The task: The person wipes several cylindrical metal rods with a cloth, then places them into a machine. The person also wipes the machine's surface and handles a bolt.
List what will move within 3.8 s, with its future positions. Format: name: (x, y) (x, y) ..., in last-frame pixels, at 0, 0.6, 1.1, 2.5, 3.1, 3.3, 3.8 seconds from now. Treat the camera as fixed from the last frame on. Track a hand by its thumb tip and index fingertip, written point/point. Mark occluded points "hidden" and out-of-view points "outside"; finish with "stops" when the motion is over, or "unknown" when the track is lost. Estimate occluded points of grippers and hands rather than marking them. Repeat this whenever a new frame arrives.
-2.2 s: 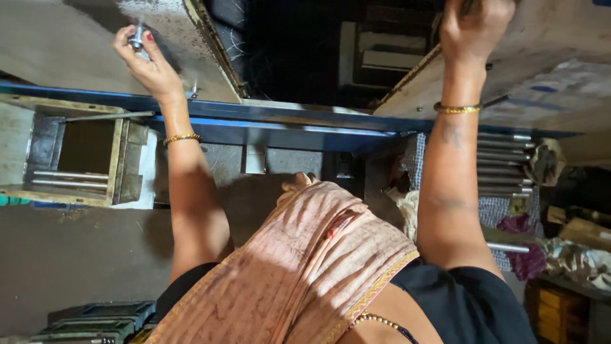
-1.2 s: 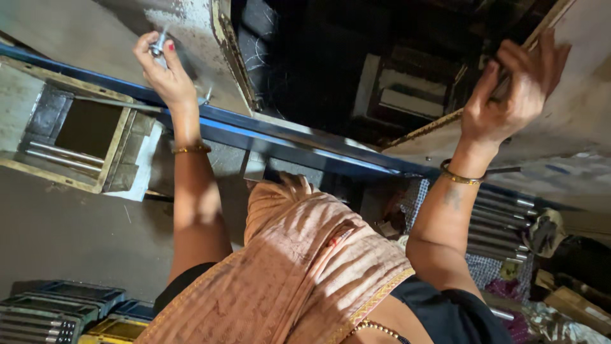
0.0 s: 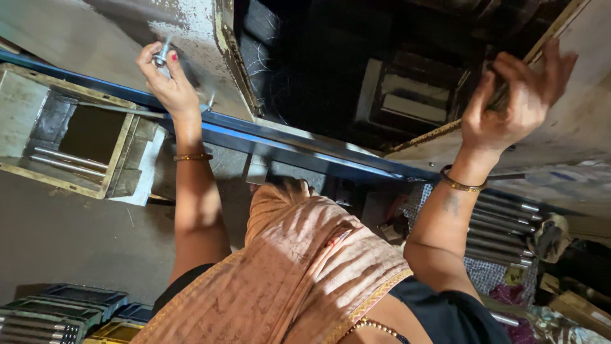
beige sliding machine door with handle: (115, 48) (118, 50) (120, 38) (127, 39) (174, 45) (207, 51) (290, 65)
left hand: (171, 52)/(157, 45) (168, 49)/(154, 43) (163, 45)/(151, 39) (164, 34)/(150, 27) (247, 74)/(234, 65) (290, 94)/(276, 80) (377, 129)/(374, 113)
right hand: (493, 68)/(494, 66) (491, 66)/(490, 66) (484, 74)/(500, 63) outside (486, 115)/(529, 92) (484, 121)/(528, 97) (487, 133)/(528, 108)

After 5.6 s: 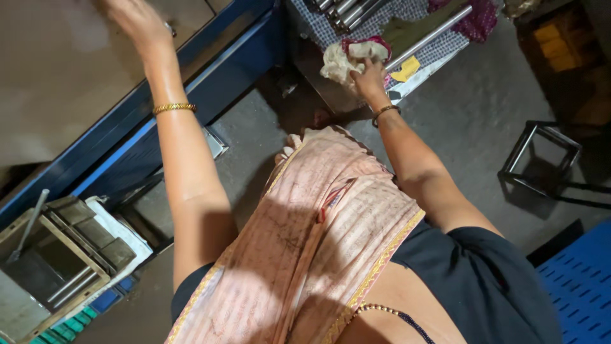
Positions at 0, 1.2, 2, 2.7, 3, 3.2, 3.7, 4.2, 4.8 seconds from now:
beige sliding machine door with handle: (62, 67) (100, 54) stops
beige rag with pink patch: (351, 59) (369, 19) (376, 23) (381, 17) (396, 1) outside outside (410, 19) outside
hollow steel rod: (425, 40) (425, 40) (438, 58) (450, 48) (490, 3) outside outside outside outside
left hand: outside (246, 32)/(201, 42) (343, 57)/(322, 36) (360, 42)/(341, 30) (374, 13)/(373, 17) outside (419, 14)/(433, 6) (406, 26)/(417, 28) outside
right hand: (347, 69)/(358, 54) (391, 9)/outside (381, 103)/(377, 85) (442, 37)/(451, 24) outside outside outside outside outside

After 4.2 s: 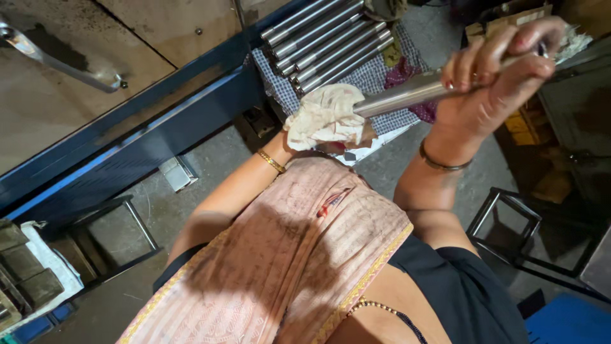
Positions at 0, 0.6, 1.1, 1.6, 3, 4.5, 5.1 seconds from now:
beige rag with pink patch: (327, 117) (348, 79) (288, 68) (359, 99) (323, 100) (359, 76) (330, 115)
hollow steel rod: (425, 89) (393, 78) (305, 69) (286, 81) (272, 70) (245, 65) (272, 53)
left hand: (342, 111)/(356, 111) (339, 81)/(355, 78) (315, 57)/(326, 46) (363, 105)/(368, 76) (252, 34)/(257, 54) (179, 17)/(200, 55) (304, 57)/(293, 67)
right hand: (542, 77)/(515, 54) (549, 80)/(516, 62) (457, 84)/(417, 40) (428, 82)/(382, 25) (323, 135)/(315, 105) (343, 119)/(328, 105) (323, 122)/(321, 112)

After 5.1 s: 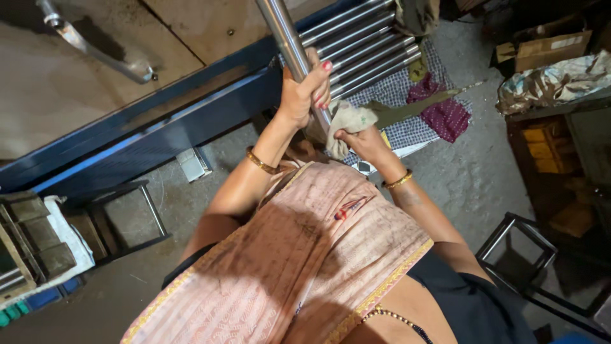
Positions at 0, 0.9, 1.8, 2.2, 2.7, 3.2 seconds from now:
beige rag with pink patch: (348, 124) (447, 79) (383, 59) stops
hollow steel rod: (298, 59) (315, 142) (317, 143) (318, 127) (347, 14) (364, 31)
long olive green cloth strip on wire: (401, 111) (401, 111) (395, 119) (400, 104) (370, 86) (372, 94)
left hand: (329, 65)/(317, 74) (332, 144)/(329, 140) (331, 150)/(325, 144) (340, 132)/(332, 125) (372, 48)/(372, 3) (378, 61)/(380, 45)
right hand: (341, 129)/(340, 119) (466, 78)/(449, 66) (404, 115)/(409, 121) (407, 96)/(406, 96) (356, 102)/(362, 84) (419, 55)/(384, 30)

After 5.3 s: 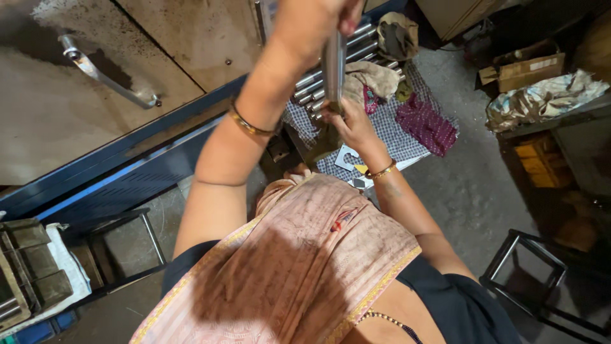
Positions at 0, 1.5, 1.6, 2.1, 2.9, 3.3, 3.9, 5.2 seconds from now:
hollow steel rod: (334, 57) (370, 123) (373, 122) (326, 157) (216, 168) (275, 135) (273, 189) (202, 268)
long olive green cloth strip on wire: (327, 136) (453, 75) (454, 74) (359, 156) (378, 141) (369, 131) (360, 139) (360, 139)
left hand: outside/(355, 4) (384, 132)/(378, 125) (380, 135)/(375, 128) (319, 166)/(317, 164) (230, 177)/(217, 174) (286, 142)/(276, 133) (281, 188)/(273, 177) (229, 250)/(222, 256)
right hand: (328, 115)/(327, 108) (434, 83)/(419, 78) (447, 74)/(427, 79) (381, 113)/(374, 120) (465, 122)/(449, 121) (415, 94)/(419, 86) (277, 204)/(267, 200) (249, 256)/(228, 227)

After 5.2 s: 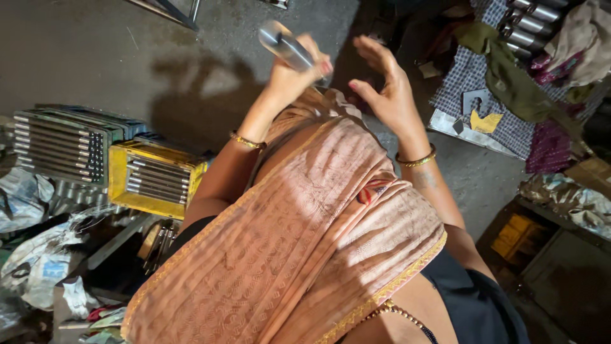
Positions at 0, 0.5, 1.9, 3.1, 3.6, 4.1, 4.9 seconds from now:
hollow steel rod: (294, 54) (306, 58) (364, 79) (444, 165) (452, 188) (464, 162) (461, 153)
flat grey C-shaped snap gauge: (475, 102) (475, 102) (475, 102) (475, 102) (469, 107) (476, 112) (489, 123)
left hand: (332, 64)/(317, 63) (280, 15)/(284, 32) (300, 18)/(307, 36) (445, 100)/(438, 90) (445, 93)/(456, 81) (467, 95)/(462, 94) (478, 102)/(464, 116)
right hand: (348, 87)/(361, 41) (343, 92)/(342, 72) (396, 116)/(414, 102) (425, 176)/(436, 180) (437, 193)/(440, 197) (448, 172)/(454, 177) (447, 169)/(455, 173)

